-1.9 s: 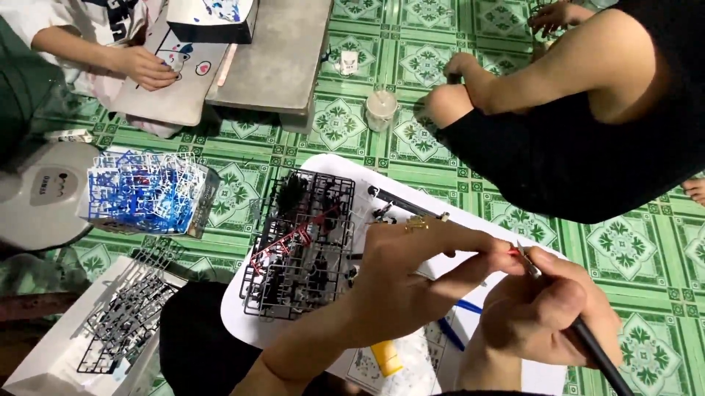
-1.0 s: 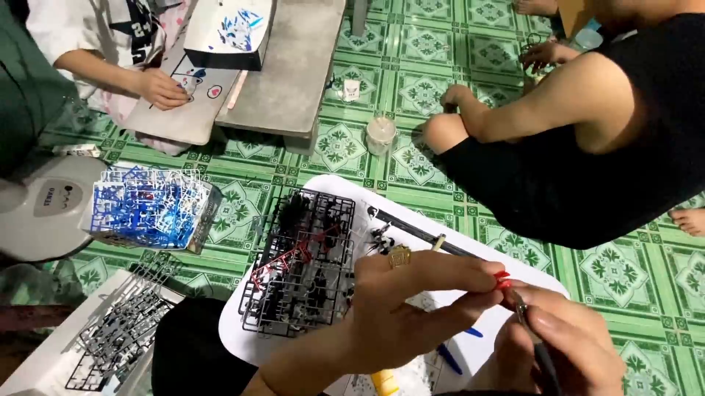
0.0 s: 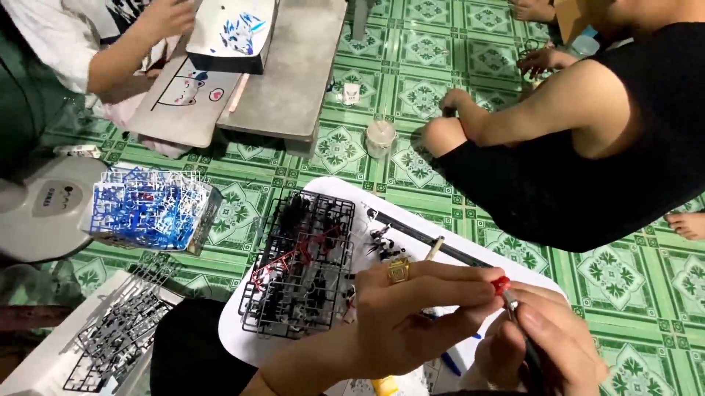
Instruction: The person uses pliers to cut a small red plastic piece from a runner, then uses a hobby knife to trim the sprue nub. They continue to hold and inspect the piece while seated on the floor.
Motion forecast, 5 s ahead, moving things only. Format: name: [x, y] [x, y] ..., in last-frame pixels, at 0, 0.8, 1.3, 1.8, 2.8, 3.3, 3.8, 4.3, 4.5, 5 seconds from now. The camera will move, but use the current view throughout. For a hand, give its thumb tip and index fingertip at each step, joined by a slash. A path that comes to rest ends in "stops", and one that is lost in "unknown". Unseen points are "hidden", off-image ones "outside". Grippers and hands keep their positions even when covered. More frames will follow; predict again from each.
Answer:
small red plastic piece: [500, 285] [515, 301] [507, 297] [505, 302] [512, 282] [504, 287] [503, 296] [502, 301] stops
black-handled hobby knife: [529, 346] [581, 368] [559, 361] [551, 367] [554, 353] [554, 354] [574, 355] [557, 359] [554, 360] [550, 360]
left hand: [490, 308]/[487, 288] [502, 322]/[494, 305] [494, 316]/[492, 289] [499, 326]/[485, 301] [499, 298]/[489, 289] [489, 299]/[497, 271] [485, 287]/[491, 280] [483, 296]/[485, 294] [486, 300]/[487, 299] [487, 304]/[486, 301]
right hand: [504, 318]/[526, 306] [568, 346]/[559, 325] [553, 357]/[545, 320] [544, 333]/[521, 305] [552, 332]/[549, 304] [551, 340]/[547, 309] [561, 329]/[537, 321] [555, 344]/[535, 315] [557, 345]/[536, 321] [549, 349]/[536, 320]

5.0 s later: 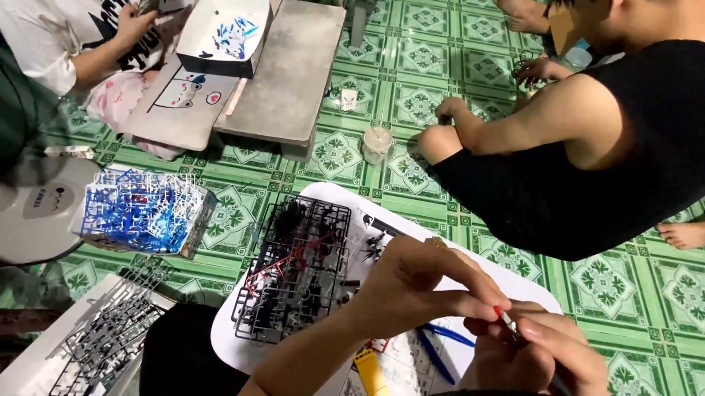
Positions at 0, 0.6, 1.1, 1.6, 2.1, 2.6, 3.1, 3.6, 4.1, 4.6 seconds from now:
small red plastic piece: [498, 311] [496, 299] [500, 305] [495, 315] [495, 313] [493, 310] [493, 309] [504, 312] [493, 290] [496, 290]
black-handled hobby knife: [543, 366] [545, 362] [550, 363] [542, 365] [541, 364] [538, 361] [534, 362] [569, 364] [527, 350] [536, 354]
left hand: [482, 310]/[481, 307] [482, 302]/[476, 296] [479, 302]/[477, 296] [477, 309]/[478, 304] [477, 308]/[477, 308] [475, 304]/[477, 307] [480, 307]/[478, 308] [485, 309]/[482, 300] [479, 297]/[479, 287] [455, 263]/[462, 272]
right hand: [542, 356]/[529, 327] [537, 347]/[523, 319] [548, 342]/[534, 329] [545, 348]/[521, 330] [541, 346]/[517, 331] [535, 337]/[515, 324] [521, 333]/[520, 320] [562, 362]/[565, 330] [484, 310]/[509, 306] [498, 309]/[523, 311]

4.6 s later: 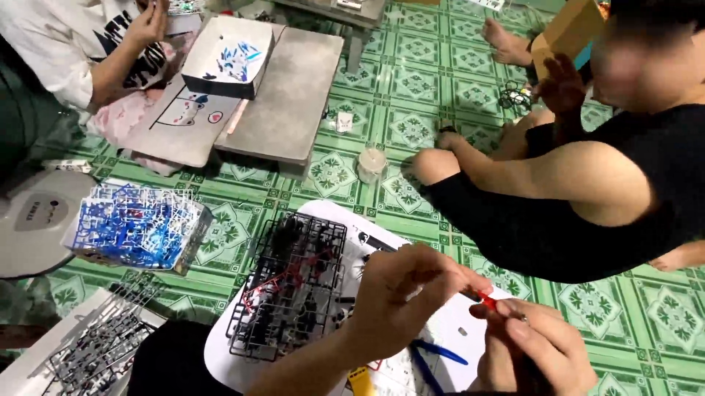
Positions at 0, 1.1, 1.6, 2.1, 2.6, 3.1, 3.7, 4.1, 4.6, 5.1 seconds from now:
small red plastic piece: [488, 301] [481, 308] [491, 317] [497, 330] [498, 328] [496, 323] stops
black-handled hobby knife: [527, 363] [518, 366] [539, 373] [555, 381] [553, 378] [553, 371] stops
left hand: [449, 274]/[456, 283] [472, 300]/[473, 295] [473, 320]/[470, 311] [478, 333]/[478, 324] [476, 333]/[480, 320] [474, 328]/[476, 319] stops
right hand: [490, 320]/[513, 321] [484, 320]/[505, 323] [522, 355]/[514, 339] [530, 362]/[538, 344] [522, 356]/[530, 342] [528, 354]/[525, 336] [529, 351]/[519, 331] [535, 355]/[518, 334] [529, 357]/[520, 333] [526, 348]/[517, 330]

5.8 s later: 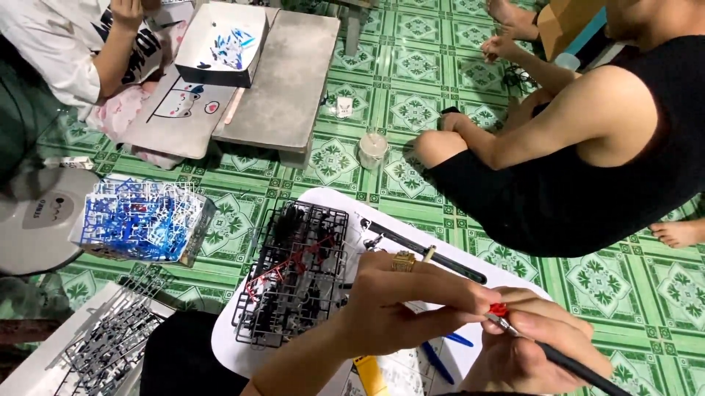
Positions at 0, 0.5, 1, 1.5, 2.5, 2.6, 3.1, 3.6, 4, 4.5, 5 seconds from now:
small red plastic piece: [498, 310] [496, 314] [496, 314] [496, 312] [496, 308] [493, 302] [483, 291] [501, 289] [501, 297] [491, 299] [490, 304]
black-handled hobby knife: [559, 358] [559, 357] [555, 361] [555, 360] [582, 360] [585, 350] [537, 341] [561, 335] [557, 328] [564, 366] [555, 361]
left hand: [472, 314]/[479, 300] [472, 315]/[478, 301] [470, 313]/[475, 304] [470, 317]/[476, 306] [476, 310]/[478, 294] [474, 304]/[480, 287] [467, 294]/[468, 282] [468, 284]/[475, 261] [486, 304]/[492, 286] [481, 305]/[481, 288] [481, 309]/[484, 296]
right hand: [530, 346]/[529, 319] [538, 349]/[527, 320] [536, 348]/[525, 322] [529, 343]/[524, 318] [561, 356]/[551, 320] [561, 339]/[560, 308] [485, 294]/[518, 281] [516, 299]/[538, 282] [518, 292]/[527, 277] [563, 347]/[546, 324] [528, 337]/[534, 315]

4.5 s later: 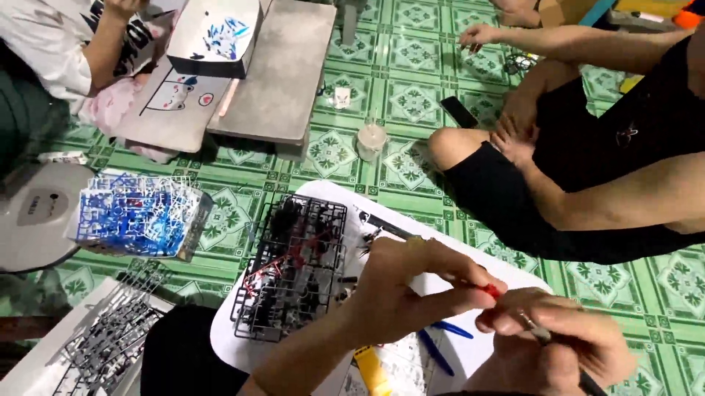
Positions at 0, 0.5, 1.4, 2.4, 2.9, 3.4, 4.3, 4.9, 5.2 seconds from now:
black-handled hobby knife: [564, 359] [555, 354] [547, 353] [564, 349] [557, 348] [541, 351] [537, 349] [539, 349] [581, 359]
right hand: [564, 340]/[547, 317] [528, 330]/[534, 308] [516, 336]/[527, 305] [541, 324]/[530, 302] [526, 324]/[520, 299] [511, 326]/[520, 303] [511, 331]/[513, 304] [512, 337]/[516, 303] [564, 357]/[548, 325]

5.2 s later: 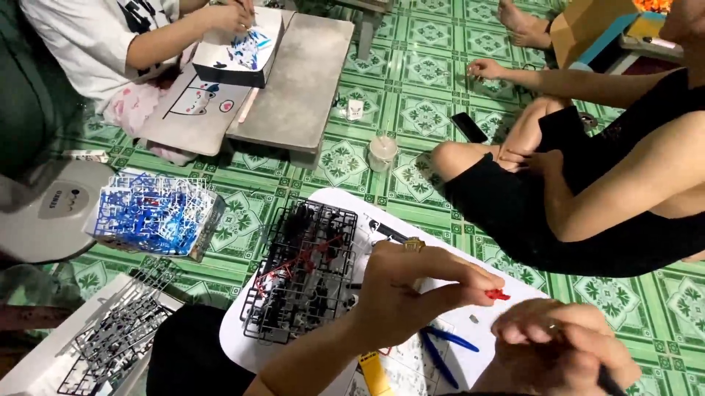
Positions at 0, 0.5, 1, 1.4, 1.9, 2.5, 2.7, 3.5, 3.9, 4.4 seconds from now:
black-handled hobby knife: [589, 363] [575, 358] [566, 347] [563, 342] [562, 340] [563, 340] [563, 340] [566, 337] [585, 347] [554, 340]
left hand: [483, 297]/[483, 291] [489, 300]/[493, 291] [483, 293]/[492, 286] [481, 288]/[490, 284] [483, 286]/[485, 284] [484, 283]/[487, 281] [485, 283]/[489, 280] [485, 281]/[490, 275] [484, 284]/[484, 274] [490, 294]/[495, 280]
right hand: [573, 360]/[557, 329] [546, 327]/[529, 318] [545, 324]/[528, 310] [541, 322]/[524, 306] [540, 325]/[521, 298] [545, 327]/[527, 293] [550, 331]/[522, 294] [553, 325]/[523, 293] [566, 331]/[552, 306] [507, 292]/[519, 290]

